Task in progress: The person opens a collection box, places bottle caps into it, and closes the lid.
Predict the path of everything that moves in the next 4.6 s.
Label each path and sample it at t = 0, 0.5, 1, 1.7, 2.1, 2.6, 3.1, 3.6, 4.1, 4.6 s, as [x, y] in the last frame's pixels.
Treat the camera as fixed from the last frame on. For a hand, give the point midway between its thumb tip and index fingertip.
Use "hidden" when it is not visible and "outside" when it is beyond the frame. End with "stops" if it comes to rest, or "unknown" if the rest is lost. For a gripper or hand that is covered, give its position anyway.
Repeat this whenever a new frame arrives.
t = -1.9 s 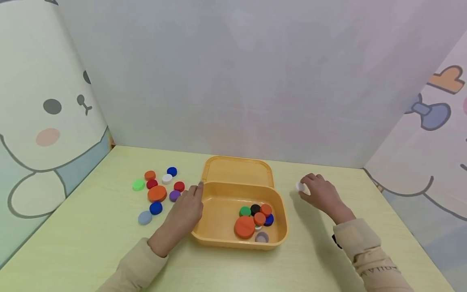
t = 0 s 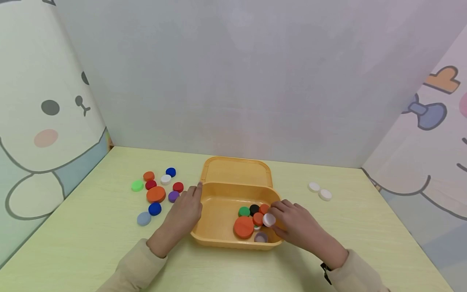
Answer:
small white bottle cap: [269, 220] [270, 225] [268, 231] stops
right hand: [272, 225] [272, 230] [270, 229] [271, 218] [281, 206] [297, 194] [312, 191] [318, 191] stops

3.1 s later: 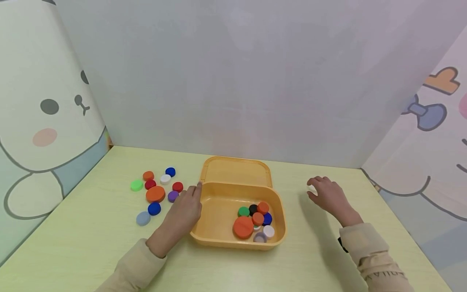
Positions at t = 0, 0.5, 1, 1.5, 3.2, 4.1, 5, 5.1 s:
wide white bottle cap: [313, 187] [313, 187] [314, 187] [314, 187] [285, 184] [255, 198] [249, 202] [249, 203]
right hand: [312, 192] [317, 191] [320, 192] [319, 193] [288, 189] [256, 205] [251, 210] [252, 210]

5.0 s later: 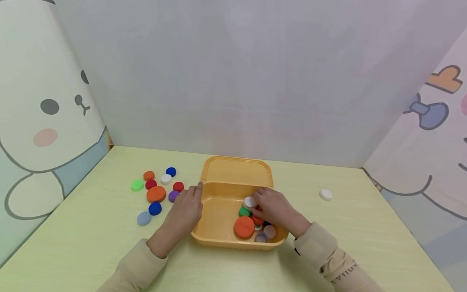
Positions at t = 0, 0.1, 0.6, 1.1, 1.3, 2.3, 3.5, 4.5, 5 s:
wide white bottle cap: [326, 195] [326, 195] [326, 195] [326, 195] [326, 195] hidden [326, 194] [320, 192] [293, 190]
right hand: [252, 209] [253, 210] [253, 210] [257, 205] [262, 199] [303, 191] [332, 199] [322, 194] [296, 194]

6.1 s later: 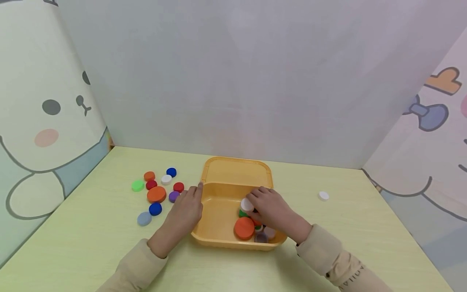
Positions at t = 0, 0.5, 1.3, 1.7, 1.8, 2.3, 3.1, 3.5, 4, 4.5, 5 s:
wide white bottle cap: [247, 205] [243, 209] [240, 211] stops
small white bottle cap: [324, 195] [324, 195] [324, 195] [324, 195] [324, 195] [324, 195] [324, 195] [324, 195] [324, 196] [323, 195] [313, 190]
right hand: [248, 210] [243, 211] [243, 213] [248, 207] [250, 205] [275, 191] [320, 190] [327, 197] [329, 200] [328, 199] [317, 195]

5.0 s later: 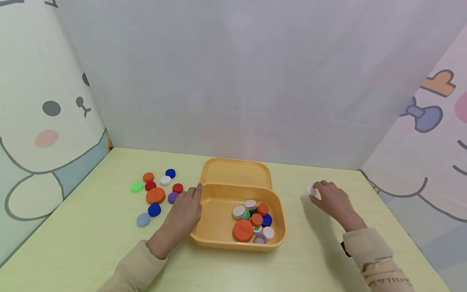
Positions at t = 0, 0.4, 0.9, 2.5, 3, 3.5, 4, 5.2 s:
small white bottle cap: [312, 191] [292, 190] [268, 204] [247, 217] stops
left hand: [199, 197] [199, 197] [199, 197] [199, 197] [199, 197] [198, 197] [191, 192] [140, 223]
right hand: [316, 196] [296, 196] [269, 210] [247, 220] [258, 211] [273, 202] [278, 204] [277, 204]

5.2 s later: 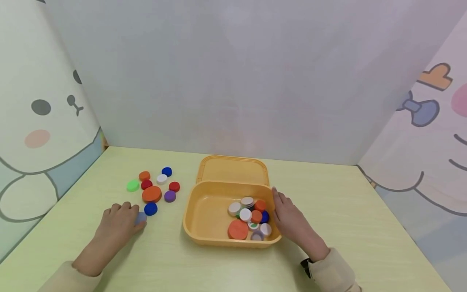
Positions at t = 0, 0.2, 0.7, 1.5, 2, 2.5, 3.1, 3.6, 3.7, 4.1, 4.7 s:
pale blue bottle cap: [140, 218] [140, 218] [144, 209] [208, 199] [219, 211] [225, 216] stops
left hand: [136, 223] [135, 224] [140, 213] [204, 202] [217, 214] [222, 221] [221, 216] [206, 204] [203, 202] [174, 195] [148, 209]

